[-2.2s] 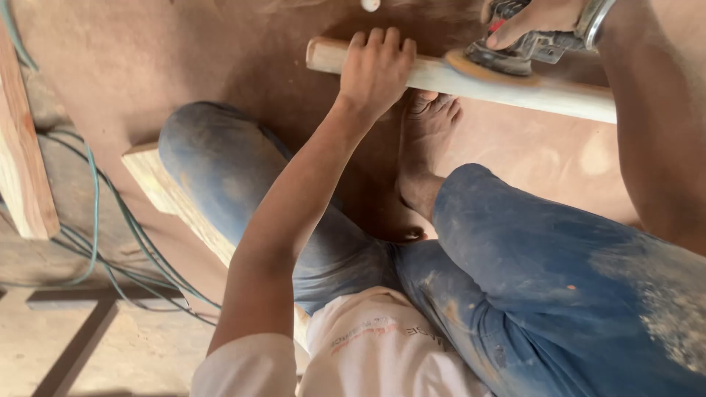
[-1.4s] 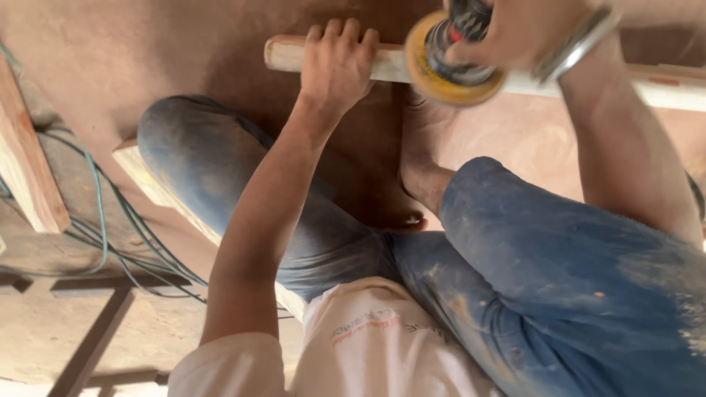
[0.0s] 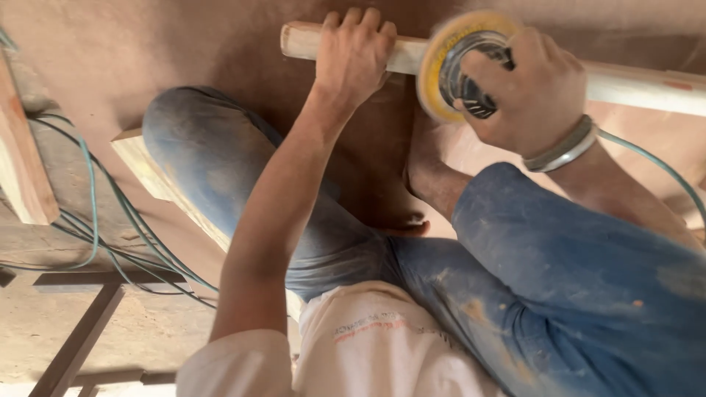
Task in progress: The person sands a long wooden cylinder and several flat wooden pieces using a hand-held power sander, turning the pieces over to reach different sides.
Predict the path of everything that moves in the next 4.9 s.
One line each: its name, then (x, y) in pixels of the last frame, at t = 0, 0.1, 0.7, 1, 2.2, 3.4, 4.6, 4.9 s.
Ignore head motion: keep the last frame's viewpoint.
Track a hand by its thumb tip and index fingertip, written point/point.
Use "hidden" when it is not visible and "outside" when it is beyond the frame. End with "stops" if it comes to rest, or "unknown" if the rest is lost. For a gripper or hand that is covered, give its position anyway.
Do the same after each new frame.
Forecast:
long wooden cylinder: (513, 68) (505, 67) (489, 79) (496, 74) (504, 69) (487, 85) (499, 69) (451, 36)
power sander with yellow disc: (477, 73) (485, 62) (487, 45) (451, 75) (479, 50) (475, 42) (458, 48) (427, 31)
left hand: (382, 52)/(379, 42) (374, 43)/(376, 38) (381, 58)/(379, 52) (374, 60)/(376, 51) (378, 51)/(379, 47) (379, 71)/(369, 64) (390, 49)/(393, 32) (388, 47)/(359, 24)
right hand: (453, 95)/(473, 67) (476, 85)/(496, 39) (464, 37)/(484, 13) (442, 106)/(440, 83) (468, 54)/(495, 32) (453, 32)/(454, 22) (453, 58)/(463, 31) (431, 47)/(440, 19)

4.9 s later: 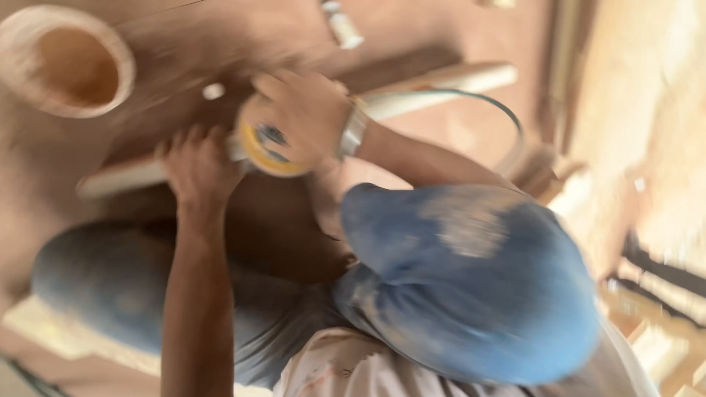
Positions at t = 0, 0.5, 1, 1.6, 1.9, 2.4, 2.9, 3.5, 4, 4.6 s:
long wooden cylinder: (303, 127) (311, 138) (316, 141) (334, 144) (338, 150) (335, 146) (345, 150) (346, 150) (340, 154) (334, 154)
power sander with yellow disc: (276, 135) (296, 134) (314, 116) (305, 152) (325, 119) (316, 153) (315, 156) (337, 147) (338, 129) (317, 133)
left hand: (256, 149)/(225, 140) (264, 147)/(233, 152) (266, 145)/(248, 148) (268, 165)/(253, 157) (265, 164)/(256, 157) (270, 157)/(251, 154) (271, 167)/(255, 158) (272, 177)/(254, 167) (279, 183)/(262, 168) (276, 167)/(255, 165)
right hand: (284, 145)/(281, 125) (284, 134)/(287, 117) (294, 120)/(291, 105) (300, 160)/(288, 132) (309, 126)/(307, 113) (312, 161)/(307, 135) (303, 155)/(303, 131) (339, 168)/(333, 131) (351, 132)/(320, 98) (301, 136)/(298, 114)

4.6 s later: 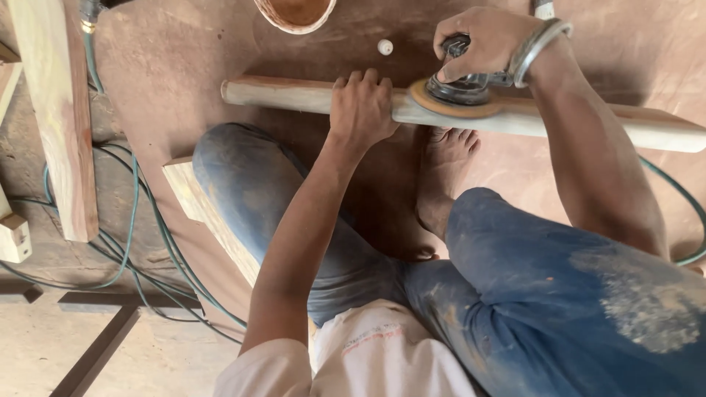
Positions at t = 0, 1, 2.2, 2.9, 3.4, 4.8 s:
long wooden cylinder: (463, 112) (458, 108) (478, 91) (482, 90) (457, 108) (398, 92)
power sander with yellow disc: (458, 83) (460, 91) (470, 100) (467, 103) (470, 125) hidden
left hand: (398, 107)/(380, 99) (385, 108)/(377, 97) (398, 101)/(385, 87) (401, 109)/(386, 87) (393, 125)/(385, 107) (417, 155)/(405, 169)
right hand: (441, 80)/(445, 56) (446, 89)/(458, 69) (468, 134)/(467, 72) (462, 139)/(464, 76) (484, 154)/(479, 95) unknown

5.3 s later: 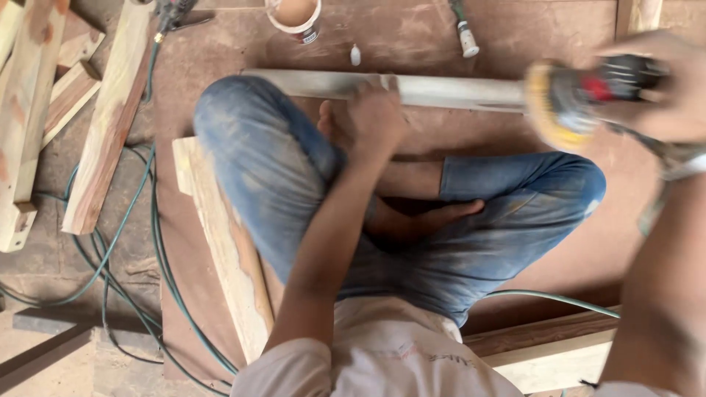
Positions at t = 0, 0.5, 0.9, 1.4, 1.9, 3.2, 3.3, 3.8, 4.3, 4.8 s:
long wooden cylinder: (441, 93) (457, 97) (467, 111) (469, 120) (470, 123) (474, 117) (472, 114) (450, 119) (459, 123) (462, 129)
power sander with yellow disc: (590, 94) (460, 62) (461, 75) (437, 98) (464, 87) (451, 109) (444, 113) (457, 86) (466, 91) (471, 106)
left hand: (404, 116)/(389, 80) (399, 116)/(386, 88) (402, 121)/(378, 99) (389, 117)/(380, 106) (398, 126)/(383, 109) (396, 119)/(380, 100) (394, 112)/(382, 96) (396, 125)/(389, 95) (405, 126)/(390, 107) (393, 133)/(386, 108)
right hand: (597, 105)/(612, 63) (473, 63)/(451, 24) (445, 78)/(443, 67) (433, 122)/(419, 98) (445, 87)/(446, 76) (444, 136)/(430, 111) (436, 134)/(421, 115) (449, 87)/(446, 68) (451, 88)/(454, 66) (459, 111)/(463, 82)

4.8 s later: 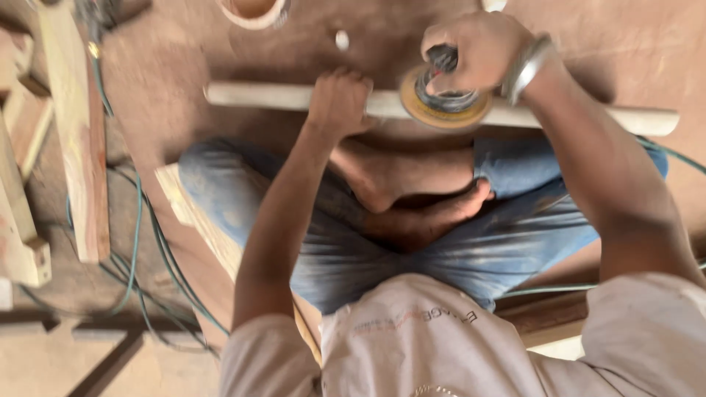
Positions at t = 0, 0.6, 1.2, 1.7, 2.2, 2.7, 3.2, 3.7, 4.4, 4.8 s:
long wooden cylinder: (441, 108) (430, 95) (413, 86) (414, 92) (420, 97) (411, 97) (414, 103) (415, 90) (389, 90) (397, 96)
power sander with yellow disc: (446, 86) (422, 106) (436, 46) (432, 75) (437, 65) (438, 97) (469, 81) (479, 63) (471, 85) (494, 75)
left hand: (372, 119)/(362, 95) (367, 107)/(365, 85) (371, 104)/(354, 81) (374, 96)/(358, 83) (371, 102)/(358, 86) (364, 107)/(353, 86) (354, 104)/(350, 88) (388, 102)/(383, 86) (380, 99)/(369, 85) (383, 99)/(375, 86)
right hand: (434, 93)/(436, 61) (418, 122)/(401, 97) (425, 49)/(416, 25) (420, 76)/(425, 46) (423, 68)/(422, 42) (437, 127)/(427, 101) (456, 86)/(457, 63) (461, 62)/(464, 37) (463, 82)/(471, 62) (475, 70)/(483, 51)

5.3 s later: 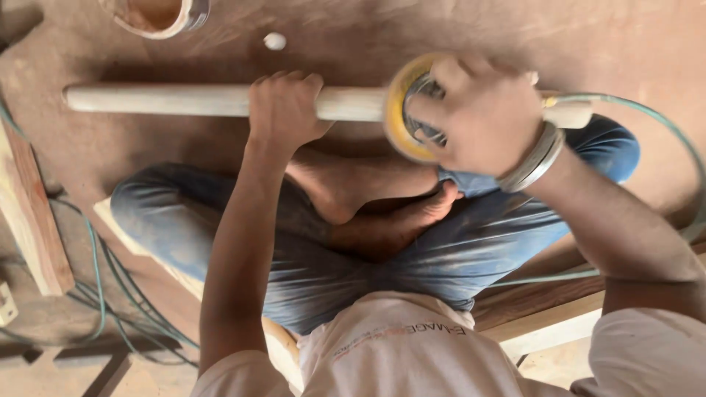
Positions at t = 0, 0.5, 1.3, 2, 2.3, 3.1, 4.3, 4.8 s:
long wooden cylinder: (331, 105) (344, 95) (298, 105) (293, 111) (291, 102) (291, 105) (293, 88) (285, 90)
power sander with yellow disc: (432, 108) (472, 79) (416, 59) (398, 136) (422, 84) (446, 87) (481, 80) (472, 67)
left hand: (324, 112)/(312, 97) (328, 110)/(313, 91) (337, 124)/(311, 102) (342, 126)/(324, 105) (343, 119)/(323, 99) (336, 121)/(315, 101) (341, 102)/(315, 81) (396, 107)/(374, 85)
right hand: (431, 142)/(417, 109) (440, 84)/(447, 57) (397, 66)/(395, 46) (384, 167)/(370, 150) (404, 80)/(404, 54) (429, 81)/(431, 61) (458, 66)/(465, 41) (447, 61)/(445, 44)

